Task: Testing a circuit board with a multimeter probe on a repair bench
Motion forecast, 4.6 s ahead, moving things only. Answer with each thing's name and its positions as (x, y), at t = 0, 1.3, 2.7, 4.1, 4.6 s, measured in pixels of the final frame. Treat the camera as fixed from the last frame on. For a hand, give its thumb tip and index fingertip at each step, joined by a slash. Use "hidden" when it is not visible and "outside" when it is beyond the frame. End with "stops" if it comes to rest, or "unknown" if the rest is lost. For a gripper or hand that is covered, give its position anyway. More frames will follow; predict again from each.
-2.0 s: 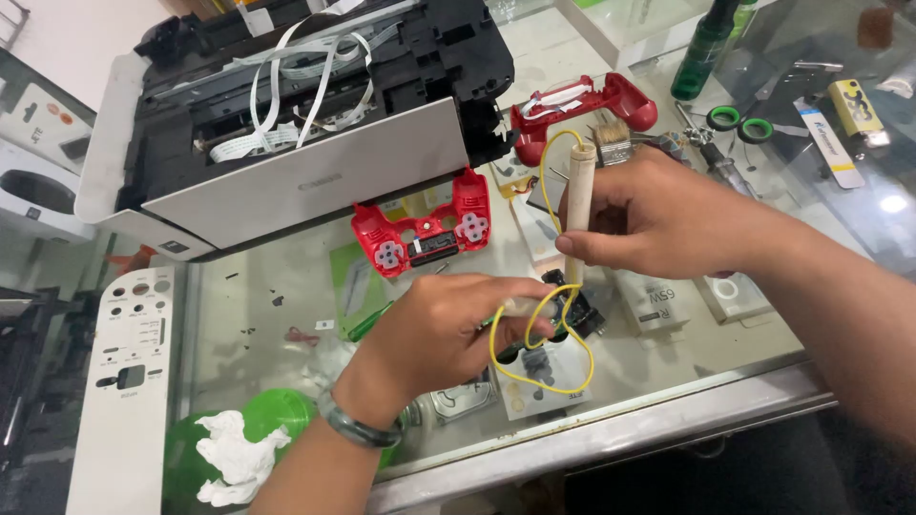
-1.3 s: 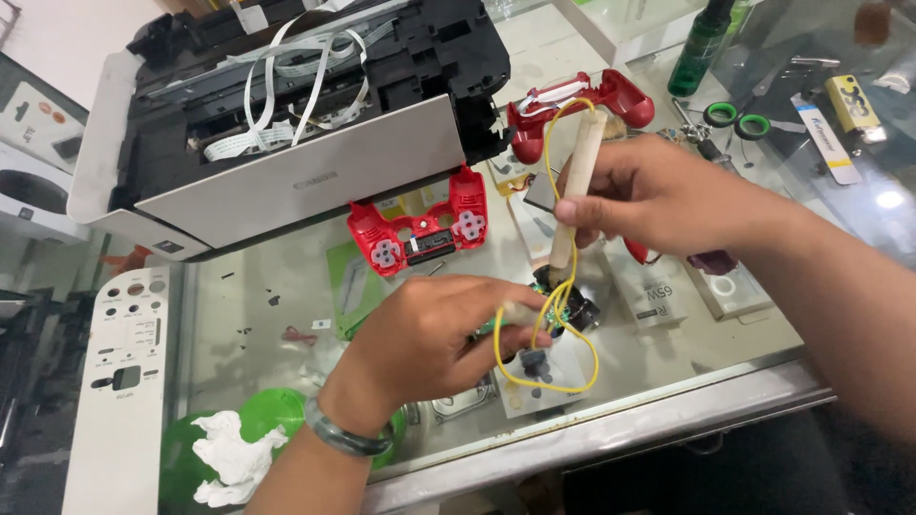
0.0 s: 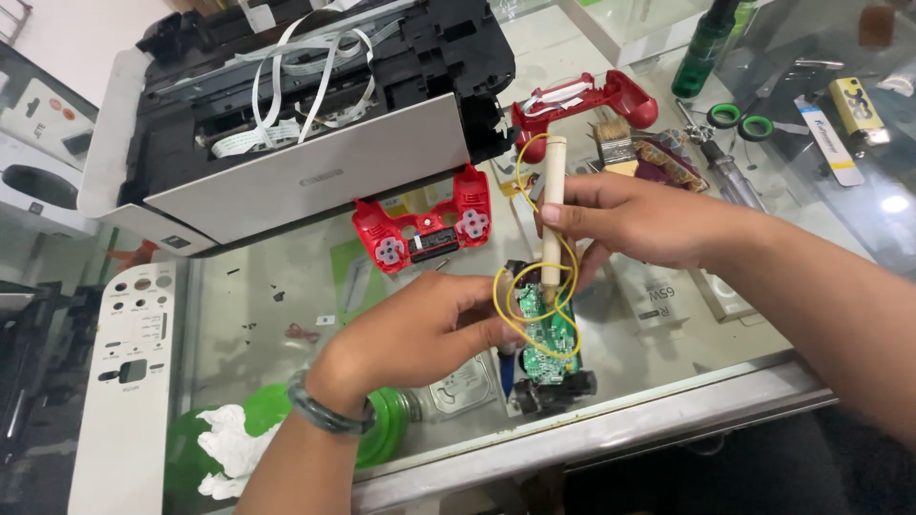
long cream test probe with yellow wire: (552, 215) (595, 175) (569, 219) (593, 150) (582, 163)
short translucent test probe with yellow wire: (510, 303) (485, 248) (500, 261) (451, 213) (453, 206)
green game controller circuit board: (545, 338) (547, 284) stops
left hand: (522, 331)/(522, 334) (499, 272)/(506, 279) (528, 283)/(531, 275) (467, 222)/(474, 235) (465, 214)/(474, 200)
right hand: (542, 217)/(526, 242) (579, 192)/(588, 212) (549, 241)/(568, 252) (572, 166)/(580, 178) (557, 187)/(563, 190)

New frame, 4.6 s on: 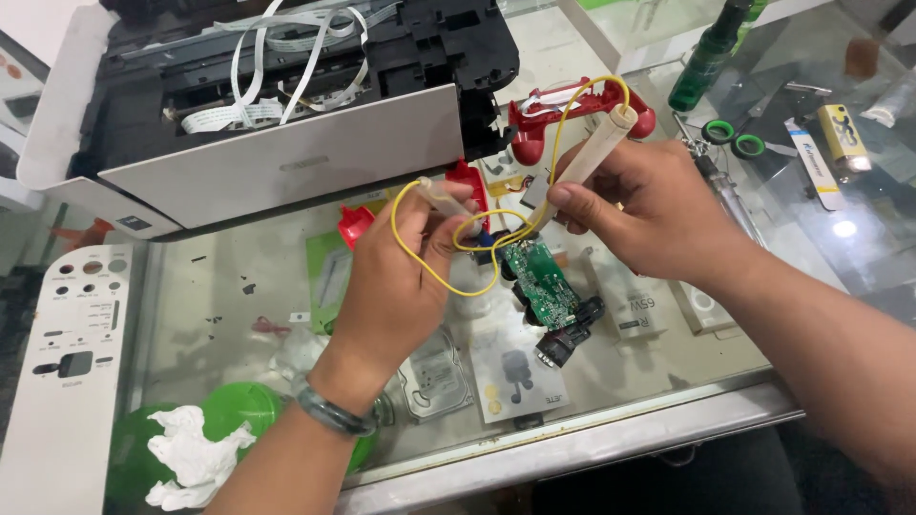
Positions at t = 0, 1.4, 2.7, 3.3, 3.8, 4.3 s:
long cream test probe with yellow wire: (582, 169) (571, 182) (572, 186) stops
short translucent test probe with yellow wire: (448, 205) (465, 215) (478, 225) stops
left hand: (461, 214)/(470, 200) (478, 225)/(484, 222) (484, 233)/(493, 234) (484, 233)/(489, 234) (489, 237)/(495, 228) (492, 238)/(498, 229)
right hand: (556, 192)/(561, 196) (547, 210)/(551, 208) (546, 212)/(552, 213) (548, 215)/(559, 217) (544, 219)/(550, 222) (536, 236)/(551, 223)

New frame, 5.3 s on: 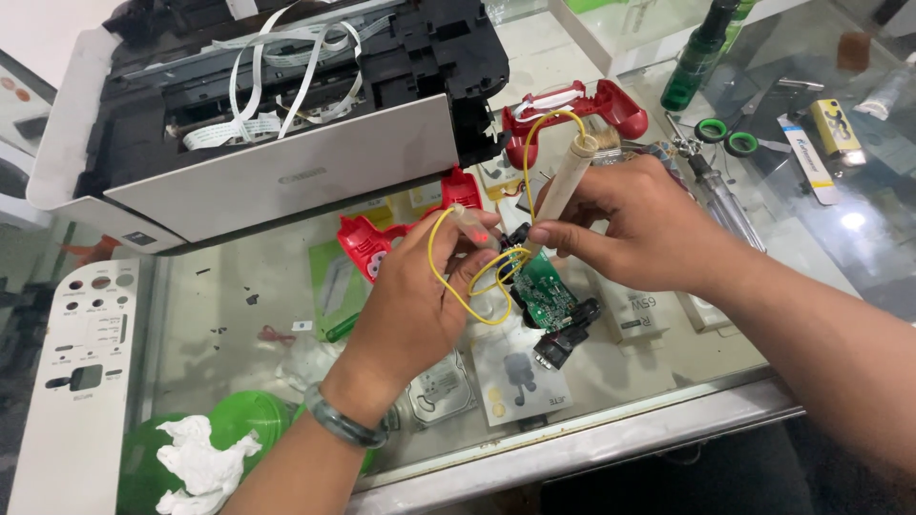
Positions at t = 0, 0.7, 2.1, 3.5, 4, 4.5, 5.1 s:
left hand: (487, 249)/(482, 249) (483, 253)/(495, 229) (487, 253)/(491, 240) (487, 252)/(490, 242) (483, 251)/(483, 250) (485, 253)/(488, 243) (486, 254)/(491, 238)

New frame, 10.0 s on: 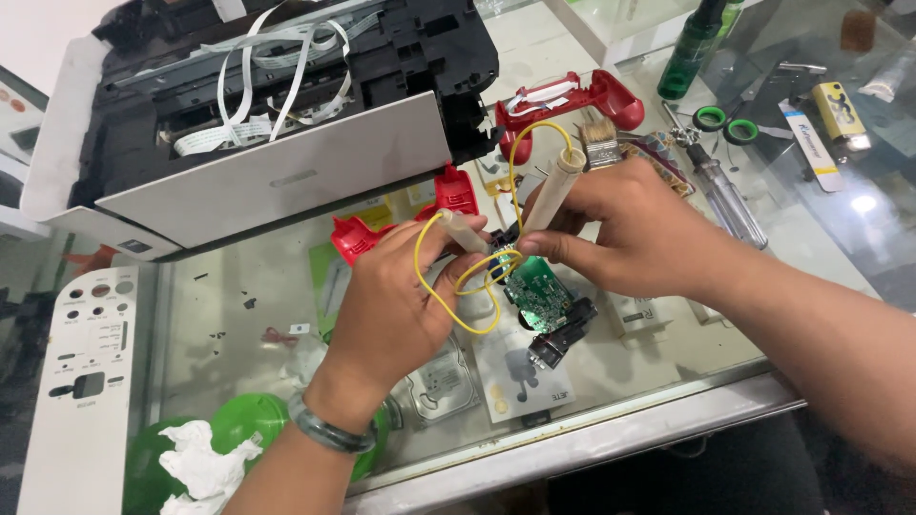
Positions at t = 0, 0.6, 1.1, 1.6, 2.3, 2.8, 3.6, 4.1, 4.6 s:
left hand: (478, 253)/(485, 228) (479, 256)/(485, 231) (483, 257)/(481, 243) (486, 255)/(482, 248) (483, 254)/(482, 247) (486, 257)/(487, 234) (486, 257)/(483, 245) (485, 259)/(488, 227) (483, 256)/(481, 247)

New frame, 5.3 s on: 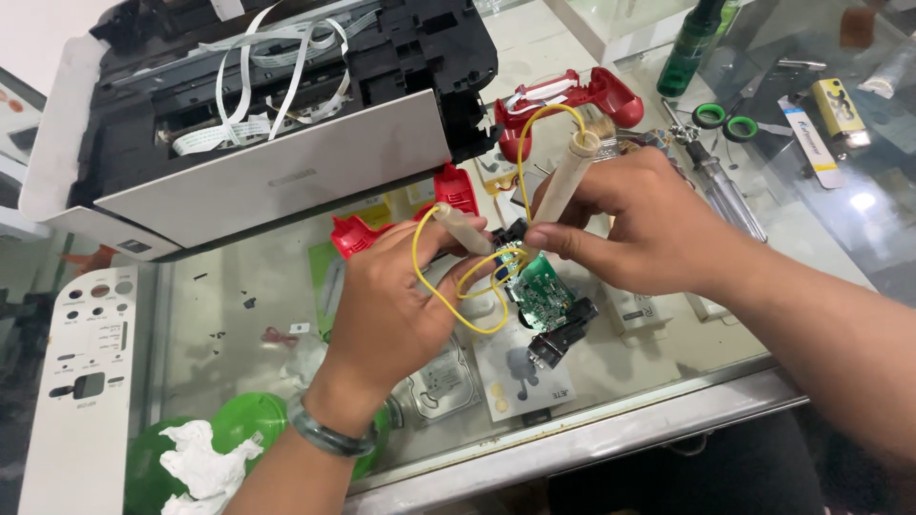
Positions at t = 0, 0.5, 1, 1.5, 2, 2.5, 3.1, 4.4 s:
long cream test probe with yellow wire: (560, 190) (553, 196) (550, 198) (548, 201) (547, 201) (545, 263) (533, 240) (242, 171)
short translucent test probe with yellow wire: (462, 229) (470, 231) (470, 229) (470, 230) (470, 228) (481, 232) (510, 176) hidden
left hand: (487, 259)/(482, 246) (495, 263)/(488, 249) (495, 261)/(488, 232) (494, 264)/(491, 229) (493, 261)/(489, 241) (507, 276)/(470, 215) (364, 212)/(371, 190) (249, 168)/(218, 155)
right hand: (528, 239)/(537, 232) (526, 245)/(529, 235) (526, 245)/(532, 236) (527, 245)/(531, 237) (526, 249)/(529, 239) (536, 307)/(508, 288) (510, 282)/(494, 251) outside/(781, 41)

